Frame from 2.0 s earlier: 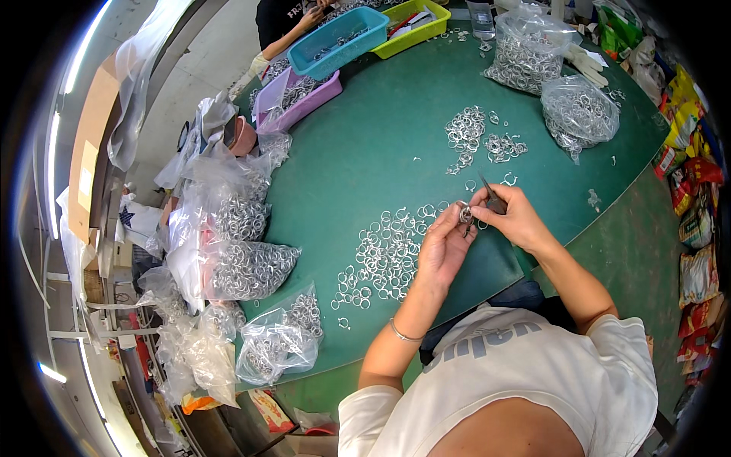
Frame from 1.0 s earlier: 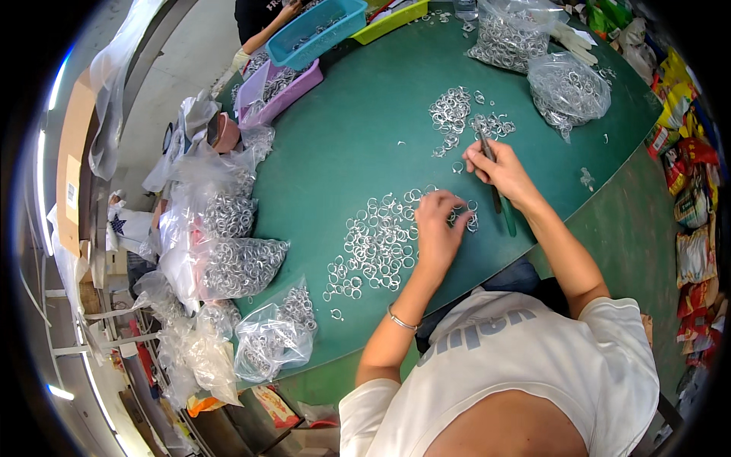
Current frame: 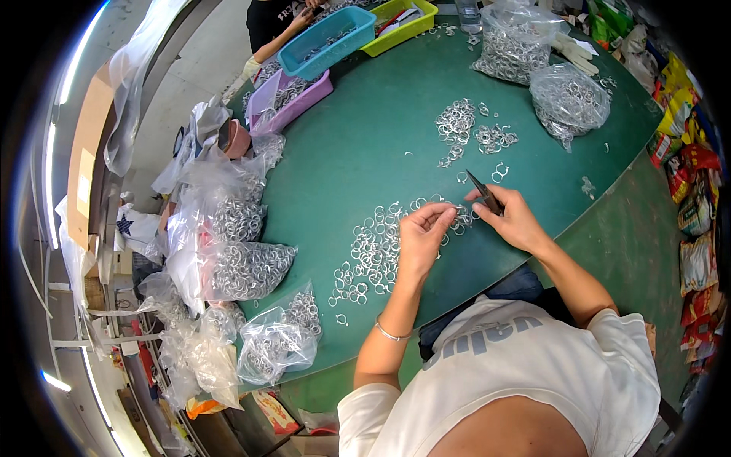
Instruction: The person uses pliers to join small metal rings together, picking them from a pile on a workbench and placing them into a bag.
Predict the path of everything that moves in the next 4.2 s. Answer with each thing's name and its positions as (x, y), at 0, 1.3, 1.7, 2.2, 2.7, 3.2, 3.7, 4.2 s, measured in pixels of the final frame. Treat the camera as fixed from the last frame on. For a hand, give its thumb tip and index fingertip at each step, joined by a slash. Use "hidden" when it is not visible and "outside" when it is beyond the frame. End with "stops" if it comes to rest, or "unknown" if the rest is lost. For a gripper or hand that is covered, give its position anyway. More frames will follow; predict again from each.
needle-nose pliers with green handles: (495, 207) (480, 217) (479, 217) (477, 218) (475, 219) (475, 221) (493, 217) (490, 211)
small silver ring: (457, 209) (445, 207) (443, 207) (448, 210) (459, 215) (462, 220) (439, 211) (457, 214)
left hand: (451, 210)/(453, 206) (446, 215)/(442, 209) (445, 214)/(439, 210) (448, 218)/(445, 215) (461, 224)/(457, 208) (465, 229)/(461, 217) (441, 214)/(447, 205) (450, 222)/(453, 212)
right hand: (473, 209)/(479, 210) (470, 223)/(483, 217) (465, 228)/(462, 196) (467, 226)/(462, 202) (474, 228)/(471, 209) (476, 230)/(477, 215) (478, 223)/(479, 220) (468, 211)/(464, 211)

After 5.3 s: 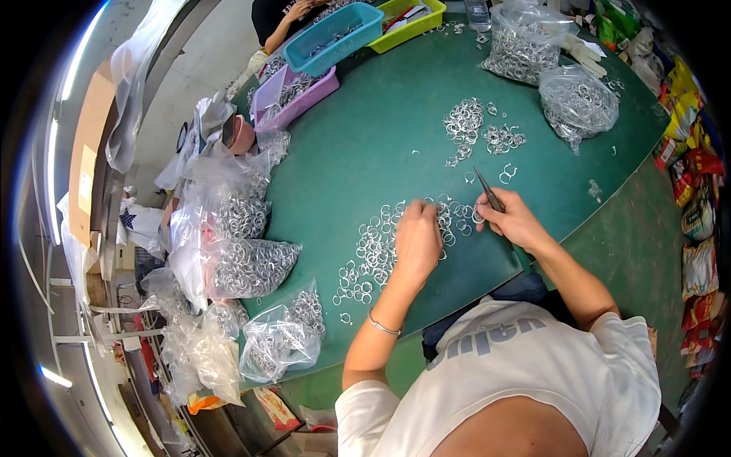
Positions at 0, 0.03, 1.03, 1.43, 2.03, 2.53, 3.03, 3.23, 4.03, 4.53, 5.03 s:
needle-nose pliers with green handles: (498, 207) (498, 207) (480, 210) (483, 210) (484, 211) (481, 213) (481, 218) (477, 224) (476, 224) (480, 227) (495, 222)
small silver ring: hidden hidden (452, 211) (454, 209) (461, 217) (461, 215) (445, 209) (446, 209) (468, 223) (470, 226) (455, 221)
left hand: (440, 219)/(439, 210) (444, 219)/(442, 209) (443, 211)/(447, 208) (446, 215)/(453, 210) (459, 228)/(455, 204) (457, 227)/(459, 204) (447, 216)/(443, 198) (449, 219)/(445, 199) (467, 236)/(462, 219) (472, 236)/(469, 222) (444, 219)/(459, 216)
right hand: (477, 207)/(476, 210) (476, 207)/(476, 210) (458, 209)/(461, 208) (462, 210)/(467, 209) (463, 212)/(463, 215) (463, 207)/(469, 219) (463, 222)/(477, 219) (464, 230)/(477, 219) (475, 227)/(476, 218) (478, 231)/(484, 224) (475, 227)/(472, 234)

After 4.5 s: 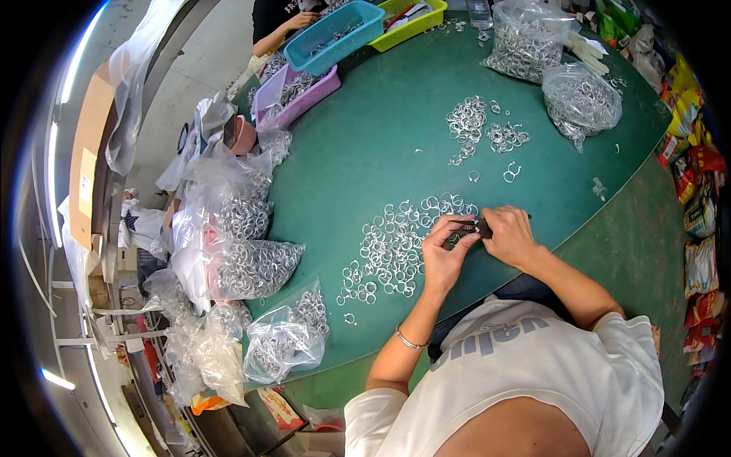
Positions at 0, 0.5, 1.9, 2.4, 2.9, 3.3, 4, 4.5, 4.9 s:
needle-nose pliers with green handles: (484, 226) (500, 221) (510, 141) (509, 108) (521, 137) (530, 175) (524, 200) (527, 203) (528, 210)
small silver ring: (475, 225) (460, 220) hidden hidden hidden hidden hidden hidden hidden
linked small silver rings: hidden hidden hidden hidden (496, 145) (501, 185) (495, 206) (489, 205) (491, 213)
left hand: (477, 235)/(474, 222) (449, 218)/(463, 215) (473, 157)/(466, 139) (474, 127)/(474, 112) (488, 142)/(490, 146) (488, 183)/(487, 189) (477, 207)/(483, 204) (477, 217)/(480, 206) (482, 231)/(484, 222)
right hand: (483, 230)/(489, 223) (480, 226)/(477, 233) (503, 147)/(503, 136) (499, 110)/(502, 104) (502, 139)/(506, 142) (505, 184)/(509, 185) (503, 200)/(499, 205) (502, 205)/(497, 202) (501, 215)/(489, 204)

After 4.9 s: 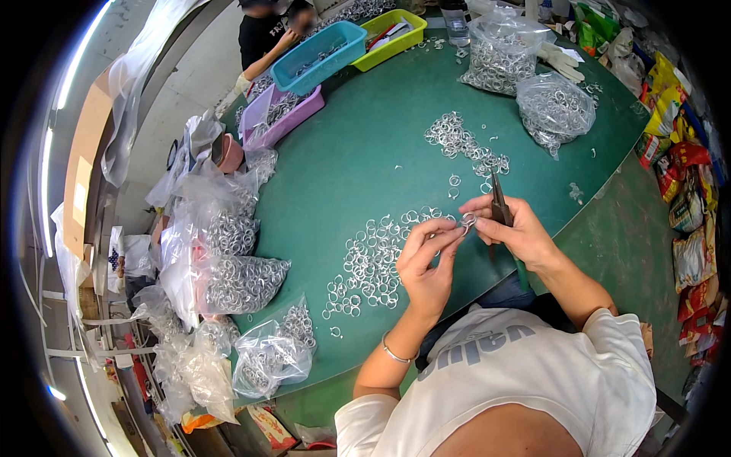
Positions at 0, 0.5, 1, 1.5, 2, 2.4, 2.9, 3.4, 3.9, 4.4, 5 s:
needle-nose pliers with green handles: (503, 216) (495, 225) (488, 228) (489, 230) (494, 242) (498, 240) (517, 194) (500, 210) (524, 200) (611, 141) (570, 152)
linked small silver rings: (467, 221) (462, 226) (453, 232) (462, 232) (463, 253) (467, 250) (447, 208) (462, 208) (494, 202) (596, 118) hidden
small heap of silver rings: (450, 134) (450, 134) (450, 134) (450, 134) (450, 134) (450, 134) (450, 134) (450, 134) (450, 134) (457, 135) (465, 134)
left hand: (459, 239)/(460, 230) (458, 233)/(453, 217) (443, 234)/(443, 219) (456, 233)/(457, 227) (454, 232)/(449, 244) (455, 241)/(458, 245) (434, 213)/(440, 212) (451, 211)/(453, 208) (483, 206)/(482, 197) (468, 162)/(453, 130) (464, 142)/(462, 133)
right hand: (477, 222)/(465, 213) (469, 226)/(463, 223) (462, 230)/(464, 237) (466, 240)/(472, 243) (468, 252)/(477, 257) (472, 252)/(481, 256) (496, 190)/(495, 196) (477, 204)/(482, 209) (512, 193)/(512, 201) (604, 117)/(602, 125) (559, 134)/(549, 137)

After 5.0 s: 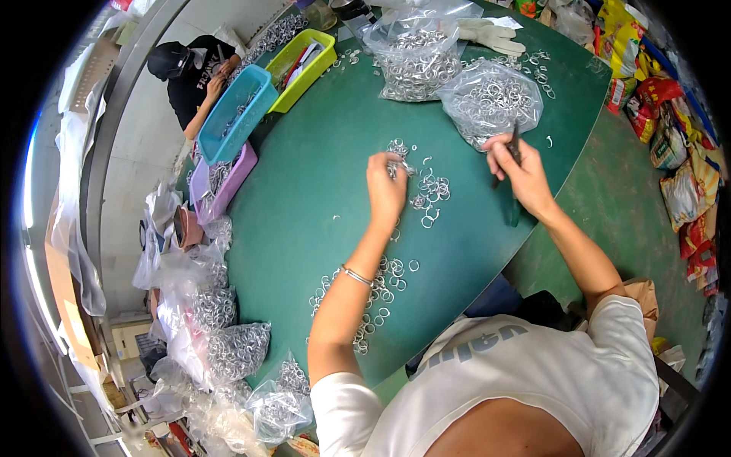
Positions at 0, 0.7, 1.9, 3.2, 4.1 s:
needle-nose pliers with green handles: (513, 160) (447, 167) (390, 233) (394, 263) (399, 272)
small silver ring: hidden hidden (380, 257) (381, 277) (382, 277)
left hand: (398, 168)/(393, 159) (402, 226)/(392, 216) (380, 264)/(371, 249) (376, 280)/(378, 273) (380, 289)/(375, 287)
right hand: (495, 143)/(485, 148) (438, 175)/(447, 171) (381, 251)/(383, 249) (375, 273)/(375, 268) (394, 283)/(401, 269)

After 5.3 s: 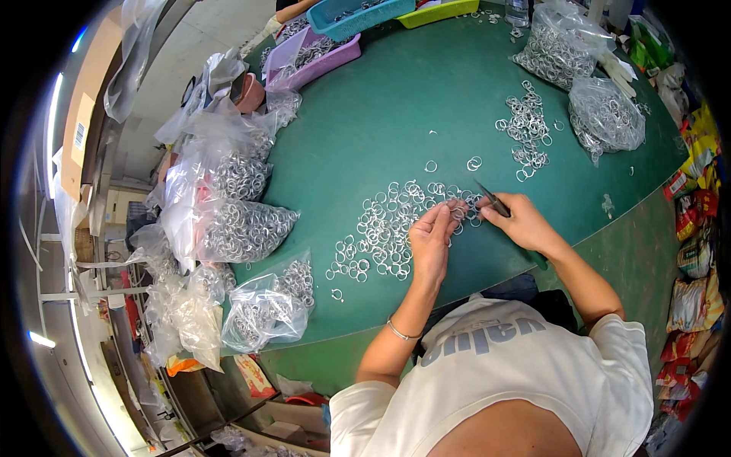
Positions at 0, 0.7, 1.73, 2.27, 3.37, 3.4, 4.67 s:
needle-nose pliers with green handles: (501, 209) (498, 208) (503, 209) (507, 173) (546, 152) (544, 151) (522, 190)
small silver ring: (456, 208) (470, 207) (474, 209) hidden hidden hidden hidden
small silver ring: hidden hidden hidden hidden (513, 145) (514, 146) (486, 185)
left hand: (447, 208)/(455, 199) (463, 217)/(468, 211) (465, 222)/(461, 224) (426, 205)/(425, 204) (507, 141)/(510, 142) (507, 141)/(511, 143) (473, 181)/(483, 184)
right hand: (484, 212)/(486, 212) (478, 204)/(465, 206) (483, 210)/(482, 201) (494, 178)/(489, 172) (528, 151)/(525, 140) (524, 152)/(522, 143) (496, 192)/(500, 184)

